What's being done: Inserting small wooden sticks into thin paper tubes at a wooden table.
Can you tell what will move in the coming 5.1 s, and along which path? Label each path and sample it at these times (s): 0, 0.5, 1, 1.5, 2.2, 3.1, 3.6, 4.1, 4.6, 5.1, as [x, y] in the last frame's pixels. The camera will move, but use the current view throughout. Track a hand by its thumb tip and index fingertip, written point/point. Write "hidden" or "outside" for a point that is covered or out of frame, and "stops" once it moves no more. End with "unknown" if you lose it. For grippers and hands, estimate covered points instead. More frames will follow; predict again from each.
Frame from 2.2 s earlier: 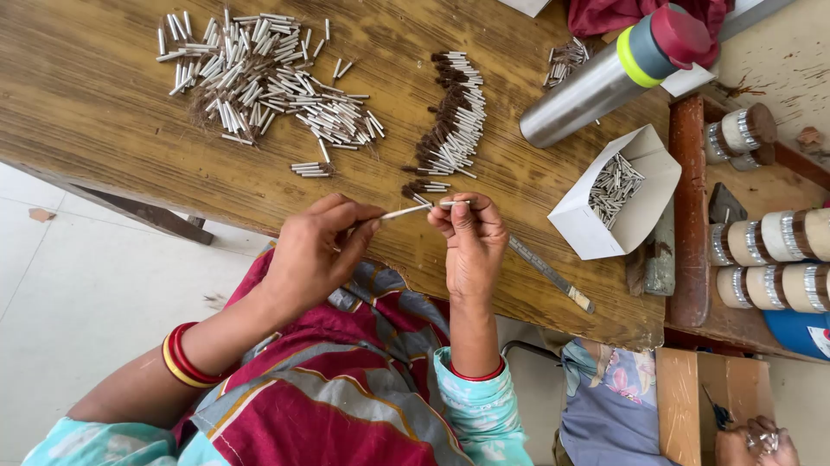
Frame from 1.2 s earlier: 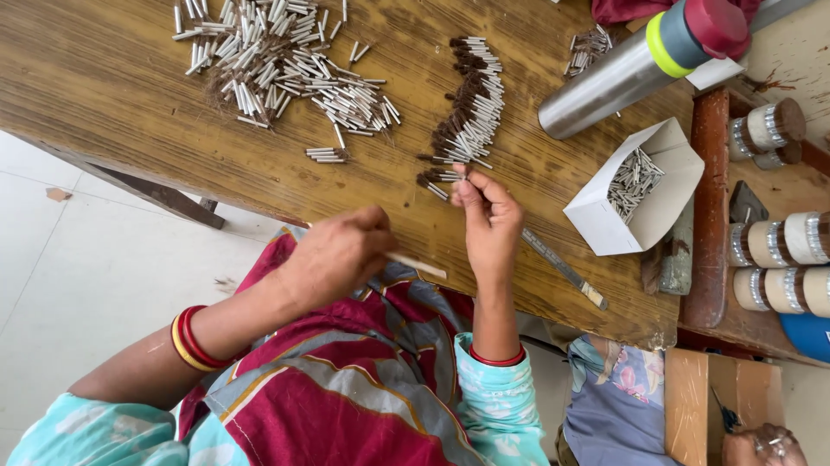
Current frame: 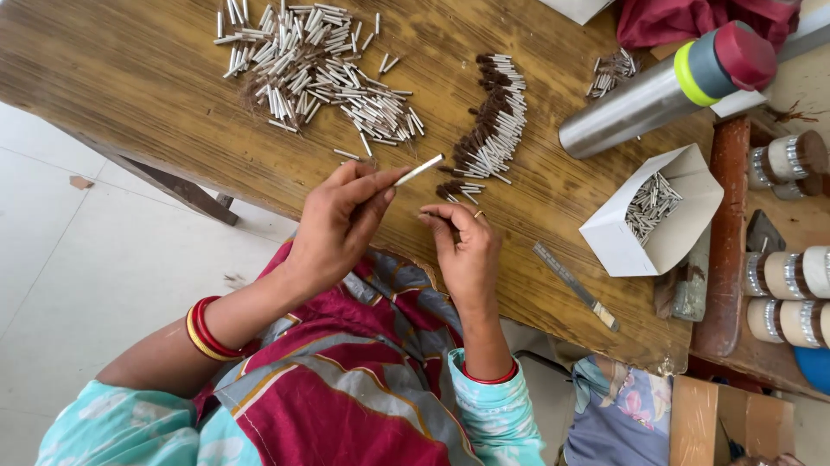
thin wooden stick: [399, 181] [414, 207] [409, 210] [400, 193] [353, 153] [410, 205] [415, 209] [402, 200] [398, 198] [361, 161]
small white tube with brown tuft: [427, 215] [468, 203] [474, 205] [438, 212] [470, 189] hidden hidden hidden hidden hidden
small white tube with brown tuft: hidden hidden hidden hidden hidden [476, 201] [472, 204] [439, 216] [440, 213] [472, 184]
left hand: [390, 195]/[402, 169] [393, 222]/[409, 201] [398, 217]/[402, 207] [417, 220]/[419, 224] [337, 159]/[346, 153] [398, 213]/[406, 193] [398, 221]/[413, 201] [418, 222]/[422, 223] [415, 222]/[416, 224] [357, 168]/[358, 160]
right hand: [427, 214]/[427, 206] [474, 204]/[471, 201] [479, 208]/[476, 201] [458, 207]/[451, 204] [476, 191]/[475, 175] [488, 203]/[480, 200] [479, 204]/[472, 201] [436, 219]/[435, 217] [451, 213]/[447, 198] [475, 189]/[479, 171]

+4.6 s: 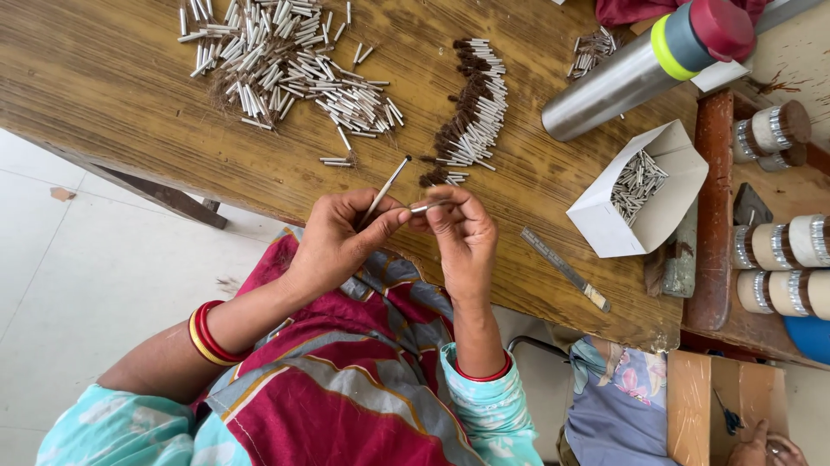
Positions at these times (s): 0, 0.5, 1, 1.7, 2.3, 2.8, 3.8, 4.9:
thin wooden stick: [381, 195] [342, 161] [359, 140] [328, 123] [393, 202] [388, 210] [383, 193] [387, 187]
small white tube with brown tuft: [424, 208] [456, 177] hidden hidden hidden hidden hidden hidden
small white tube with brown tuft: hidden hidden [377, 169] [389, 209] [448, 191] [455, 200] [423, 211] hidden
left hand: [400, 219]/[402, 221] [338, 168]/[339, 160] [375, 169]/[383, 155] [327, 141]/[336, 116] [375, 216]/[389, 193] [375, 217]/[381, 208] [403, 221]/[399, 223] [386, 198]/[388, 187]
right hand: [435, 207]/[430, 193] [459, 182]/[462, 164] [400, 204]/[408, 184] [388, 214]/[389, 202] [466, 192]/[455, 188] [465, 200]/[460, 194] [445, 206]/[437, 204] [406, 196]/[408, 189]

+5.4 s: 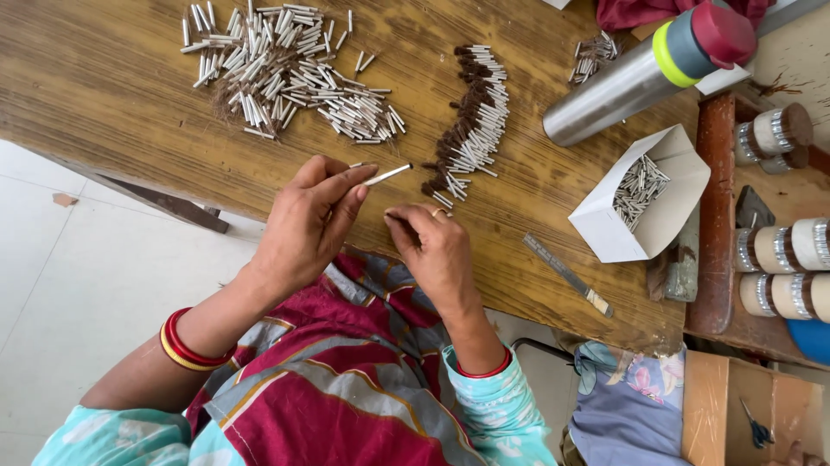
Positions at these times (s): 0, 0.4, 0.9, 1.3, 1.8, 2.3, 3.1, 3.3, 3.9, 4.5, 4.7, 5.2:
thin wooden stick: [370, 181] [400, 203] [388, 207] [387, 200] [389, 214] [376, 187] [385, 188] [395, 204] [378, 202] [396, 217] [367, 138] [365, 159]
small white tube with brown tuft: [392, 216] [455, 189] [438, 201] [424, 210] [460, 196] hidden hidden hidden hidden hidden hidden hidden
small white tube with brown tuft: [354, 166] [354, 166] [354, 166] [354, 166] [354, 166] [381, 183] [413, 205] [460, 193] [422, 212] [430, 214] [457, 181] hidden
left hand: [362, 192]/[371, 167] [383, 217]/[394, 196] [388, 217]/[388, 206] [406, 221]/[407, 224] [385, 221]/[400, 194] [372, 197]/[374, 176] [380, 199]/[390, 176] [381, 215]/[394, 197] [400, 222]/[401, 213] [413, 236]/[401, 232] [362, 136]/[375, 126] [353, 168]/[359, 155]
right hand: [390, 217]/[394, 209] [463, 195]/[456, 187] [439, 207]/[437, 198] [442, 204]/[436, 200] [467, 196]/[456, 189] [432, 195]/[434, 184] [417, 205]/[415, 201] [467, 193]/[458, 192] [421, 214]/[419, 210] [437, 211]/[429, 205] [453, 181]/[454, 169] [432, 183]/[432, 168]

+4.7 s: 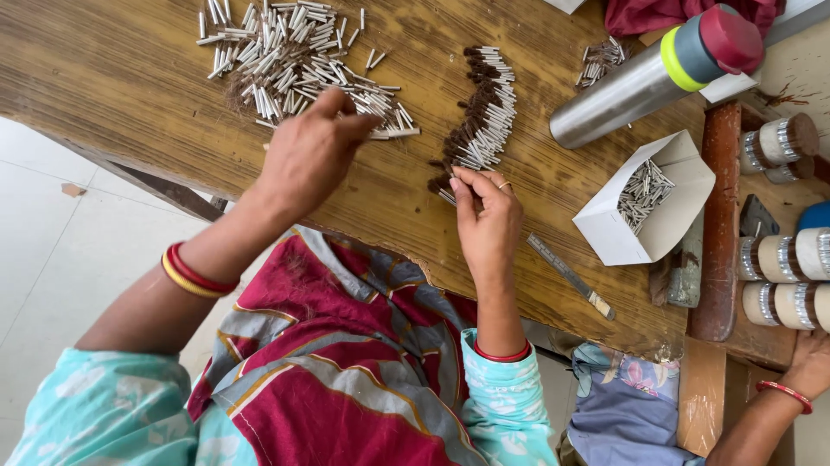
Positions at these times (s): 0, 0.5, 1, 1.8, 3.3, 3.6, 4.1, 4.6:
thin wooden stick: [371, 136] [369, 157] [368, 142] [336, 118] [411, 215] [413, 217] [399, 207] [435, 187]
small white tube with brown tuft: hidden hidden hidden hidden [459, 211] [462, 213] [435, 219] [441, 214]
left hand: [366, 134]/[379, 125] [357, 166]/[363, 153] [380, 163]/[389, 110] [328, 132]/[336, 114] [396, 225]/[408, 207] [395, 227]/[405, 211] [418, 229]/[419, 229] [430, 195]/[440, 185]
right hand: [455, 180]/[457, 168] [435, 181]/[435, 166] [395, 171]/[400, 143] [386, 153]/[376, 143] [472, 210]/[466, 206] [463, 213]/[459, 207] [456, 215]/[452, 211] [439, 219]/[443, 207]

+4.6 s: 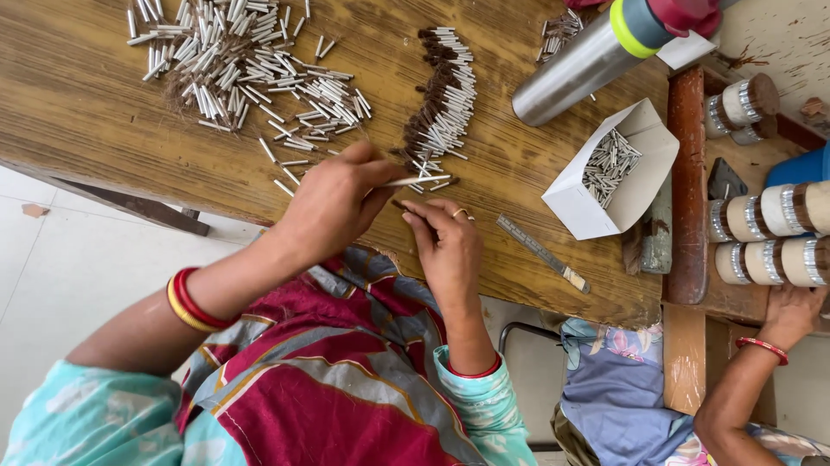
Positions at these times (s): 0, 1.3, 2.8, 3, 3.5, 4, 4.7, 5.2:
thin wooden stick: [396, 183] [462, 175] [363, 154] [391, 173] [394, 184] [371, 188] [359, 200] [364, 200]
small white tube with brown tuft: hidden hidden [411, 180] [421, 186] [414, 203] [411, 201] [398, 209] [402, 204]
left hand: [392, 191]/[400, 180] [444, 177]/[454, 166] [362, 175]/[371, 147] [371, 176]/[383, 166] [399, 204]/[403, 183] [358, 204]/[367, 185] [372, 212]/[370, 204] [384, 218]/[374, 216]
right hand: [406, 214]/[409, 201] [493, 218]/[495, 210] [406, 186]/[407, 164] [433, 187]/[434, 175] [412, 210]/[412, 196] [417, 200]/[412, 196] [397, 211]/[397, 209] [406, 209]/[395, 203]

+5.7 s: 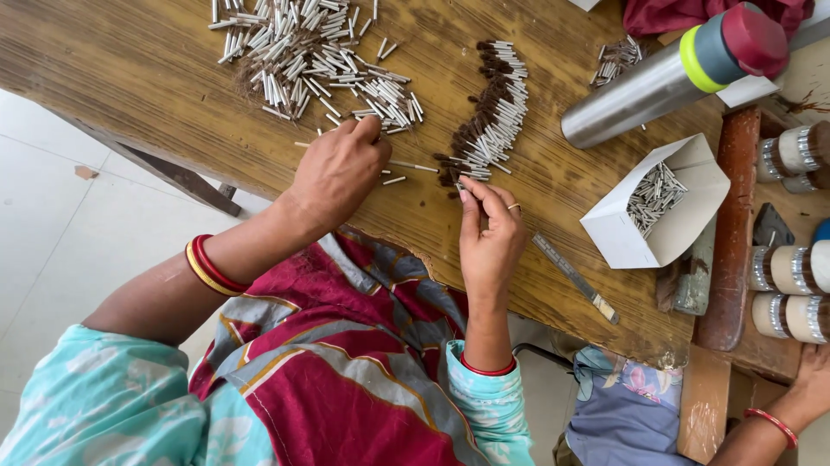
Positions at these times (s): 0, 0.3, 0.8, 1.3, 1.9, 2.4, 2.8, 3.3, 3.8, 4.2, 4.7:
thin wooden stick: [390, 162] [402, 173] [415, 177] [420, 196] [410, 199] [412, 193] [408, 251] [404, 162] [415, 172] [430, 193] [411, 183]
small white tube with brown tuft: hidden hidden [433, 197] [475, 191] [463, 198] [440, 202] [472, 182] hidden hidden hidden hidden
small white tube with brown tuft: hidden hidden hidden hidden hidden hidden hidden hidden [465, 189] [482, 190] [442, 200]
left hand: [370, 160]/[373, 157] [382, 178]/[385, 174] [419, 195]/[429, 156] [399, 210]/[416, 189] [403, 213]/[408, 201] [422, 216]/[421, 218] [402, 245]/[410, 231] [398, 170]/[407, 152] [397, 182]/[408, 160] [407, 206]/[424, 187] [422, 206]/[424, 210]
right hand: [465, 192]/[467, 179] [465, 189]/[465, 176] [440, 200]/[441, 191] [480, 197]/[475, 190] [466, 202]/[464, 192] [460, 200]/[454, 194] [475, 189]/[478, 178] [440, 195]/[448, 172] [468, 189]/[463, 184] [477, 194]/[472, 189] [457, 200]/[451, 197]

